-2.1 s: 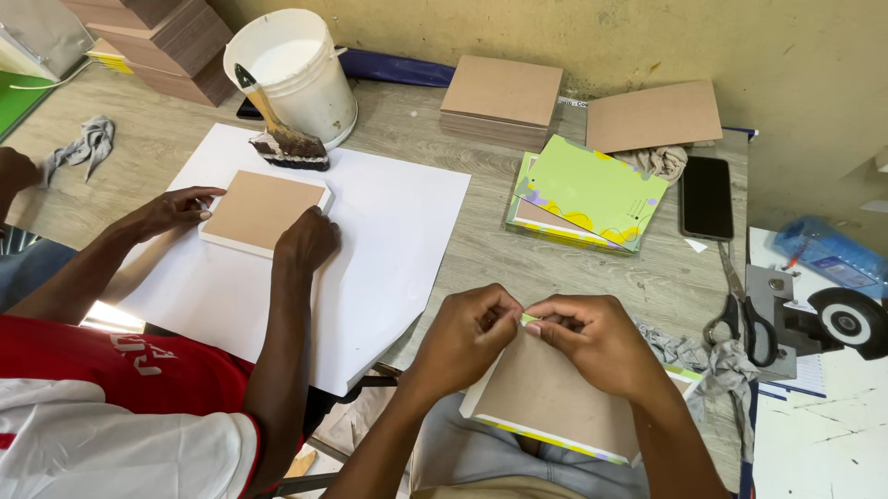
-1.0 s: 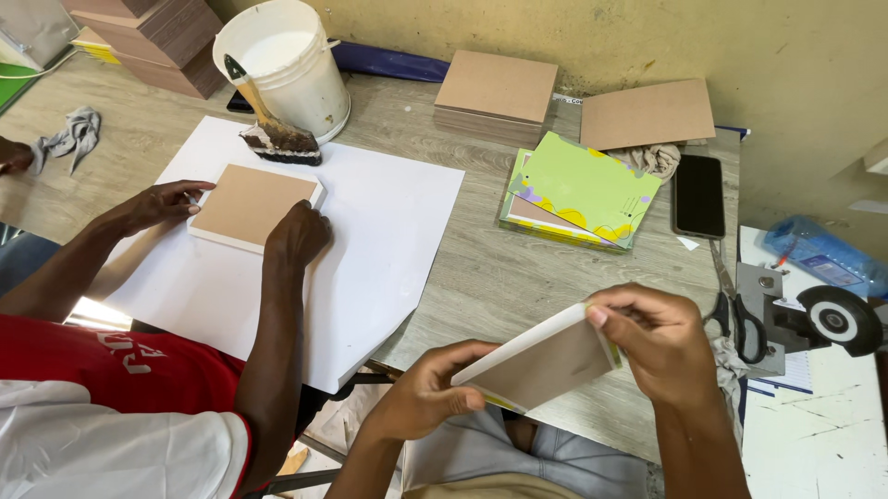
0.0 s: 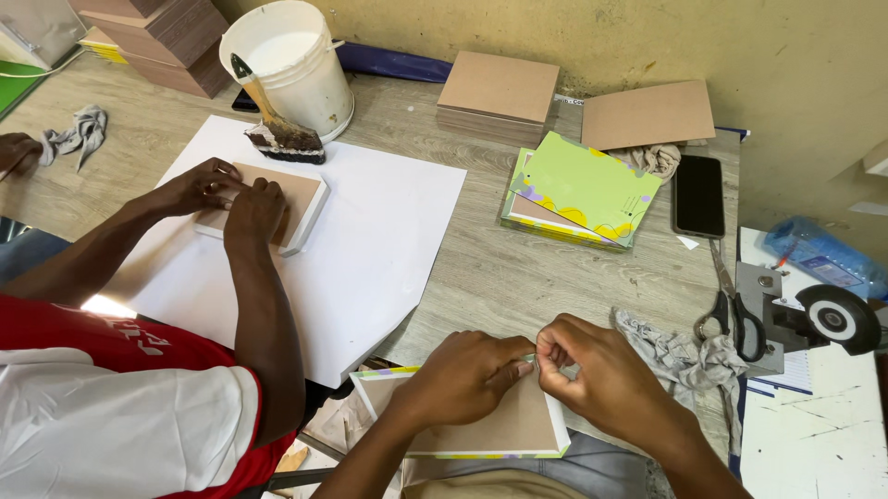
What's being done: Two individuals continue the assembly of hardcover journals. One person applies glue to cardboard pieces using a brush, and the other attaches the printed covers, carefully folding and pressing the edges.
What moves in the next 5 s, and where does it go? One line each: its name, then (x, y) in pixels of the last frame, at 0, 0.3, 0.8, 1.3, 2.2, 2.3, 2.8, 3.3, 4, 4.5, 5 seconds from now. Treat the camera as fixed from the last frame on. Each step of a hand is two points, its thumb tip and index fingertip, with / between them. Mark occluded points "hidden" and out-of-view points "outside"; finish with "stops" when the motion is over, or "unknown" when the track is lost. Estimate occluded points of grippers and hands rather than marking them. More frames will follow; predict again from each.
cardboard cover with green printed edges: (479, 420) (463, 412) (484, 405) (506, 338) (528, 350) (530, 349) (482, 349) (476, 358) (476, 353) (485, 352) (500, 355)
grey wiping rag: (687, 360) (687, 360) (687, 360) (687, 360) (687, 360) (687, 360) (687, 360) (593, 308) (627, 326) (702, 376) (702, 376)
left hand: (526, 367)/(521, 368) (512, 339)/(503, 362) (510, 334)/(499, 360) (462, 269)/(475, 286) (545, 298)/(530, 276) (534, 297)/(532, 270) (515, 321)/(537, 293) (514, 330)/(517, 323) (512, 326)/(517, 318) (506, 314)/(498, 285) (525, 304)/(497, 273)
right hand: (546, 364)/(548, 363) (532, 358)/(518, 342) (520, 340)/(529, 344) (596, 302)/(567, 318) (542, 300)/(564, 281) (542, 297)/(557, 272) (539, 361)/(545, 336) (520, 310)/(521, 312) (556, 345)/(557, 348) (602, 347)/(607, 328) (551, 335)/(583, 358)

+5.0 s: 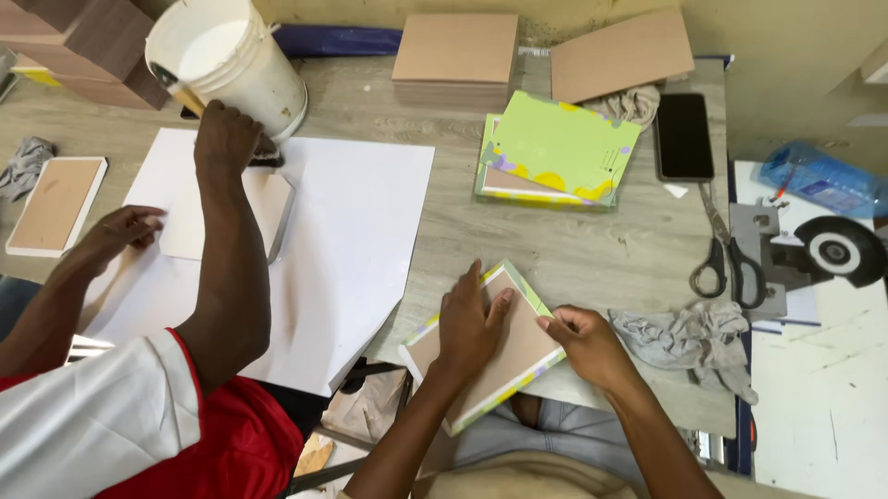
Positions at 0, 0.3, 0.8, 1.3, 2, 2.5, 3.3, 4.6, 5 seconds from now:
cardboard cover with green printed edges: (488, 347) (523, 331) (562, 361) (527, 311) (527, 422) (536, 432) (524, 385) (583, 426) (572, 425)
left hand: (507, 291)/(476, 261) (491, 248)/(456, 291) (503, 299)/(529, 290) (413, 271)/(439, 259) (535, 374)/(540, 368) (559, 373)/(547, 386) (478, 318)/(476, 340) (569, 350)/(565, 360) (559, 345)/(561, 366)
right hand: (539, 319)/(574, 338) (572, 295)/(569, 308) (664, 301)/(636, 300) (599, 336)/(570, 331) (557, 369)/(558, 365) (572, 368)/(572, 373) (608, 348)/(581, 339) (570, 366)/(566, 372) (566, 365)/(577, 385)

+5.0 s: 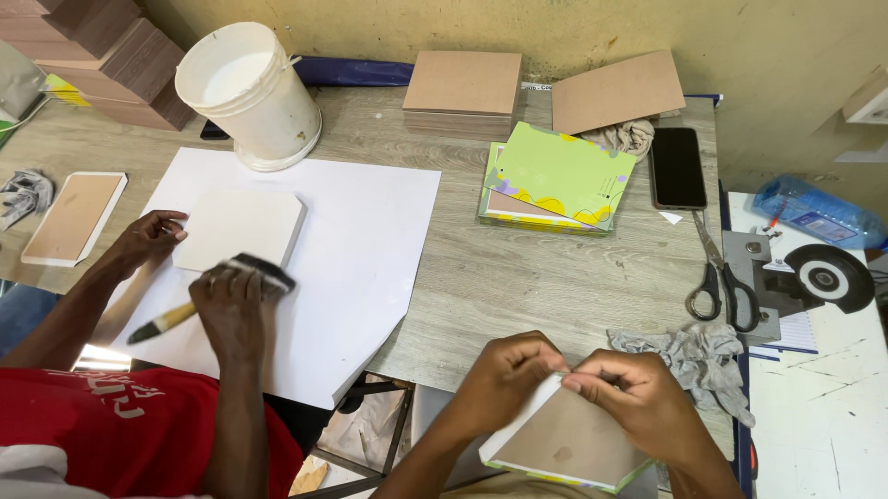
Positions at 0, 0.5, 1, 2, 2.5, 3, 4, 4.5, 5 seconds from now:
cardboard cover with green printed edges: (572, 437) (556, 406) (514, 412) (520, 339) (520, 335) (488, 376) (482, 375) (486, 374) (491, 375)
grey wiping rag: (697, 360) (697, 360) (697, 360) (697, 360) (697, 360) (701, 363) (600, 333) (598, 319) (692, 360)
left hand: (560, 357)/(562, 378) (485, 349)/(479, 381) (471, 338)/(474, 351) (510, 285)/(501, 258) (526, 293)/(527, 260) (514, 348)/(532, 327) (491, 341)/(509, 340) (496, 337)/(507, 344) (398, 371)/(408, 369)
right hand: (567, 378)/(577, 399) (607, 331)/(603, 333) (568, 352)/(558, 367) (545, 309)/(561, 280) (535, 309)/(547, 283) (614, 358)/(621, 332) (543, 341)/(539, 347) (537, 339)/(542, 343) (626, 322)/(613, 332)

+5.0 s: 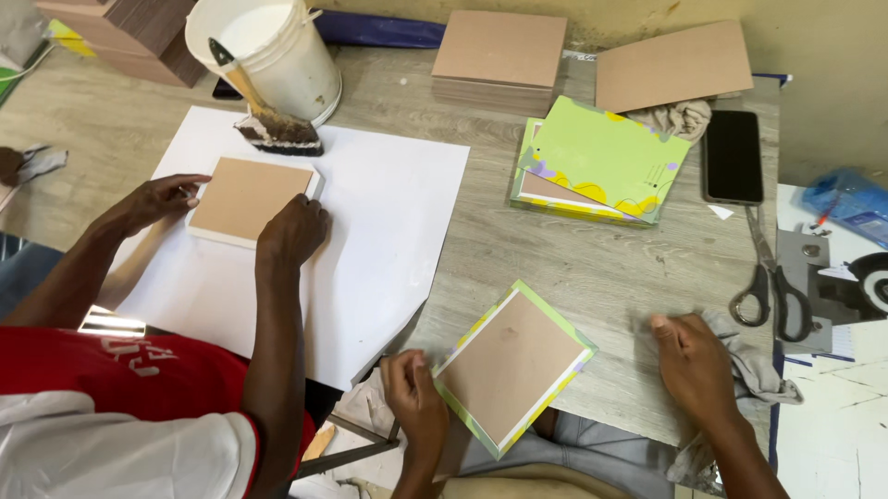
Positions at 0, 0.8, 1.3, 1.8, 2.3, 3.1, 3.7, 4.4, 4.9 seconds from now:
cardboard cover with green printed edges: (513, 367) (541, 318) (548, 283) (595, 176) (605, 196) hidden hidden hidden hidden
grey wiping rag: (738, 367) (706, 327) stops
stack of green printed covers: (599, 161) (599, 161) (599, 161) (575, 160) (602, 196) (586, 229) (576, 254) (587, 244) (571, 242)
left hand: (417, 360)/(427, 357) (522, 404)/(531, 423) (566, 374)/(582, 386) (518, 134)/(520, 153) (580, 155)/(555, 174) (500, 201)/(524, 212) (498, 235)/(511, 238) (567, 274)/(542, 225) (566, 266)/(542, 226)
right hand: (662, 319)/(643, 326) (609, 372)/(619, 411) (637, 328)/(626, 348) (652, 164)/(656, 168) (666, 179)/(657, 178) (677, 205)/(654, 207) (651, 241)/(640, 238) (633, 222)/(681, 179) (578, 271)/(590, 220)

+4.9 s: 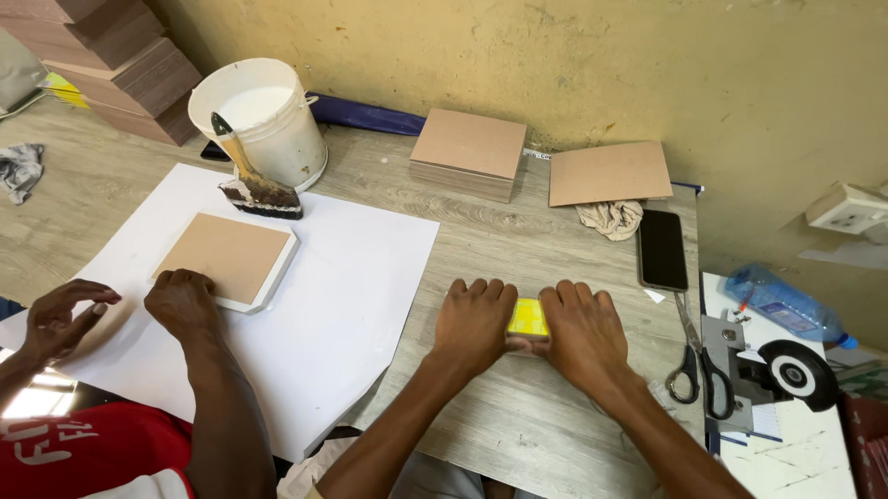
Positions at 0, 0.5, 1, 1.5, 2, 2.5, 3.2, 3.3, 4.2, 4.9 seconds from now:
stack of green printed covers: (530, 322) (539, 324) (545, 348) (548, 339) (528, 367) (531, 376) (544, 363) (541, 366) (549, 368) (535, 378)
left hand: (524, 345)/(504, 306) (522, 341)/(503, 304) (521, 378)/(504, 334) (597, 429)/(565, 278) (486, 379)/(469, 349) (524, 422)/(507, 314) (520, 378)/(517, 339) (518, 381)/(517, 341) (517, 380)/(514, 342) (474, 394)/(471, 356)
right hand: (535, 350)/(546, 304) (574, 362)/(606, 281) (563, 378)/(555, 382) (568, 386)/(567, 380) (526, 384)/(509, 336) (509, 388)/(511, 339) (553, 395)/(556, 343) (587, 407)/(588, 345) (598, 406)/(600, 350) (590, 414)/(598, 367)

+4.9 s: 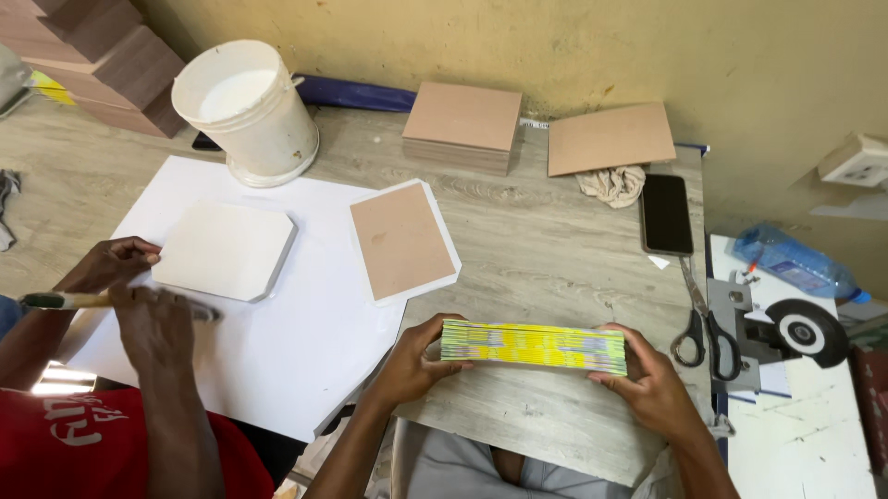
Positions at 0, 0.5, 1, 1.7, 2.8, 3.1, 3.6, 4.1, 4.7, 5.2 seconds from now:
grey wiping rag: (642, 369) (642, 369) (642, 369) (642, 369) (642, 369) (642, 369) (664, 392) (610, 331) (621, 319) (576, 318)
stack of green printed covers: (533, 347) (553, 227) (549, 233) (546, 223) stops
cardboard cover with white paper flaps: (402, 241) (402, 241) (402, 241) (402, 241) (510, 397) (503, 352) (490, 383) stops
left hand: (473, 366)/(469, 330) (507, 186)/(500, 189) (506, 194)/(484, 184) (329, 286)/(335, 282) (475, 353)/(484, 334) (461, 310)/(470, 297) (501, 355)/(516, 336) (502, 358)/(512, 333) (498, 360)/(500, 327) (485, 348)/(474, 320)
right hand: (592, 378)/(598, 332) (611, 210)/(603, 215) (599, 216)/(604, 225) (629, 388)/(615, 390) (552, 384)/(552, 349) (549, 331)/(550, 308) (593, 371)/(608, 349) (564, 359)/(560, 368) (629, 326)/(623, 310) (515, 341)/(508, 343)

